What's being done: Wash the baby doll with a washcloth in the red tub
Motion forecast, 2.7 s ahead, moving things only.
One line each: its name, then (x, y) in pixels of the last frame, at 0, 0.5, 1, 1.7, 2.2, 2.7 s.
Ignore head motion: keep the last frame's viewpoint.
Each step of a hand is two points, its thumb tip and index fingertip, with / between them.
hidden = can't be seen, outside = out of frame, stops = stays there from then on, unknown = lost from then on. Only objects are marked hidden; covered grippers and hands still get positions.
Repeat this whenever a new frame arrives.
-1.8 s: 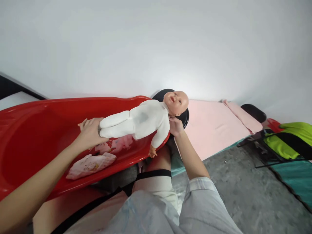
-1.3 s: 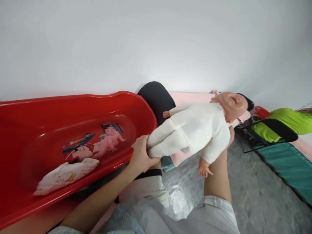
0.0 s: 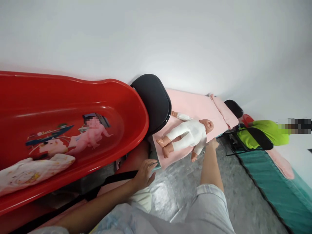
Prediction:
left hand: (153, 171)/(159, 165) (148, 172)/(155, 171) (148, 170)/(152, 172) (147, 171)/(151, 173) (147, 171)/(151, 174) (170, 151)/(171, 141)

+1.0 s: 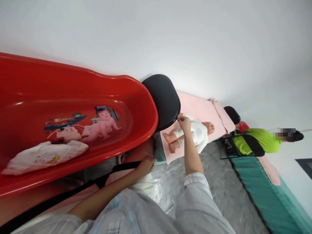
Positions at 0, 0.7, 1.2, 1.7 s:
left hand: (152, 163)/(156, 165) (151, 164)/(155, 167) (151, 164)/(155, 167) (175, 147)/(177, 138)

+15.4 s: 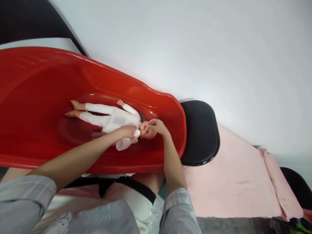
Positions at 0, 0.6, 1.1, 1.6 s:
right hand: (147, 127)/(146, 125) (138, 137)/(147, 120) (138, 136)/(148, 119) (137, 135)/(146, 120)

